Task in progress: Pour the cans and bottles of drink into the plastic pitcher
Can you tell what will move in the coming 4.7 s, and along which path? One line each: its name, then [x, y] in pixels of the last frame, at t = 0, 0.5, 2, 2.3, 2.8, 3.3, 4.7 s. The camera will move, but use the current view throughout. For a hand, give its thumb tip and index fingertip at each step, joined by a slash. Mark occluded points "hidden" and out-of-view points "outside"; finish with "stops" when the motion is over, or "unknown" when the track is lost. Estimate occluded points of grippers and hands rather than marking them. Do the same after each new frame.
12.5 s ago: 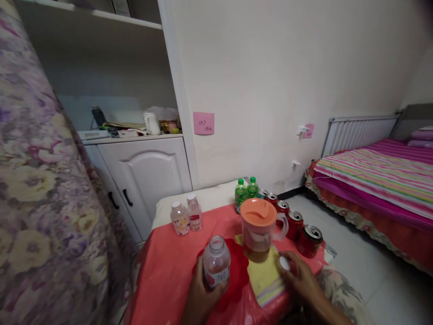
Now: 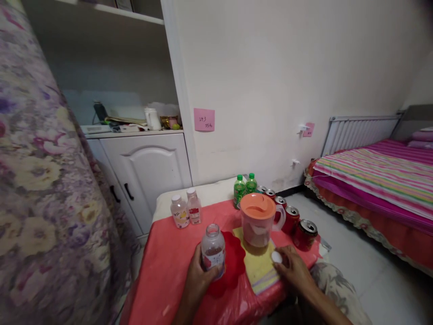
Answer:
round clear bottle with pink fruit label: [213, 252] [210, 256] hidden [215, 267] stops
white bottle cap: [277, 257] [278, 265] [215, 242] stops
right hand: [277, 263]/[274, 253] [274, 268]/[273, 262] [219, 249]/[213, 240] [212, 246]/[216, 230] [215, 250]/[211, 233] [218, 248]/[208, 233] [215, 250]/[207, 238]

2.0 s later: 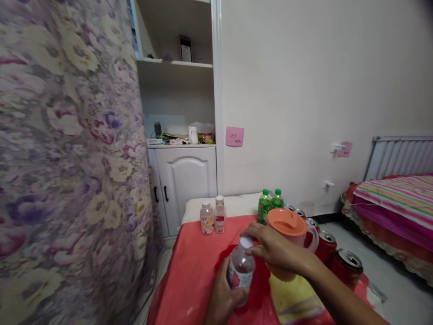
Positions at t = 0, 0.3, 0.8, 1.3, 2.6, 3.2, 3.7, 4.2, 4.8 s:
round clear bottle with pink fruit label: hidden [241, 273] [240, 273] [240, 272] [241, 273] [242, 271] [241, 267] [244, 220] [249, 213]
white bottle cap: [246, 242] [245, 241] [242, 242] [242, 241] [244, 243] [245, 243] [246, 240] [245, 199] [250, 196]
right hand: [248, 252]/[242, 242] [242, 246]/[246, 233] [244, 251]/[241, 234] [247, 250]/[239, 233] [245, 252]/[237, 238] [244, 255]/[238, 238] [249, 250]/[237, 239] [247, 206]/[241, 202] [246, 204]/[247, 202]

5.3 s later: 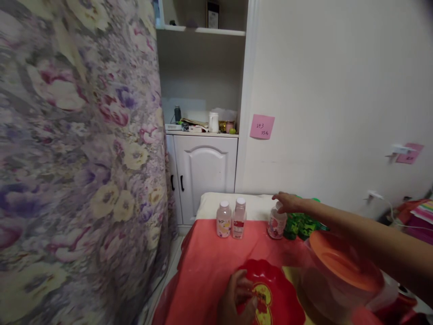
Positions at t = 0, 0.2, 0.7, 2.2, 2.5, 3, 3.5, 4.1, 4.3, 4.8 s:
square clear bottle with red label: [239, 220] [239, 220] [238, 223] [278, 303] [280, 302] [279, 305] [279, 305] [280, 306] [280, 305] [268, 291]
white bottle cap: [241, 201] [241, 201] [240, 203] outside outside outside outside outside outside outside
left hand: [252, 300]/[246, 274] [254, 299]/[248, 276] [251, 298]/[246, 277] [261, 318]/[264, 289] [266, 319]/[265, 284] outside/[266, 283] outside/[268, 284] outside/[270, 285] outside/[271, 285] [284, 324]/[262, 272]
right hand: [278, 208]/[273, 200] [274, 201]/[266, 190] [241, 211]/[236, 202] outside/[330, 319] outside/[333, 317] outside/[334, 318] outside/[334, 311] outside/[336, 308] outside/[355, 306] outside

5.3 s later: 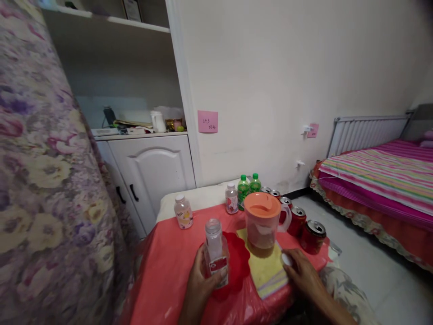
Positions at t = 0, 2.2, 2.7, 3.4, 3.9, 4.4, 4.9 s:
plastic pitcher with orange lid: [262, 223] [256, 228] [251, 224] [255, 220] stops
left hand: [222, 266]/[211, 242] [224, 274]/[213, 246] [226, 276]/[214, 246] [229, 277]/[218, 247] [228, 277]/[218, 247] stops
right hand: [287, 265]/[281, 254] [268, 188]/[277, 201] [256, 187]/[270, 197] [252, 186]/[267, 192] [248, 187]/[264, 191] stops

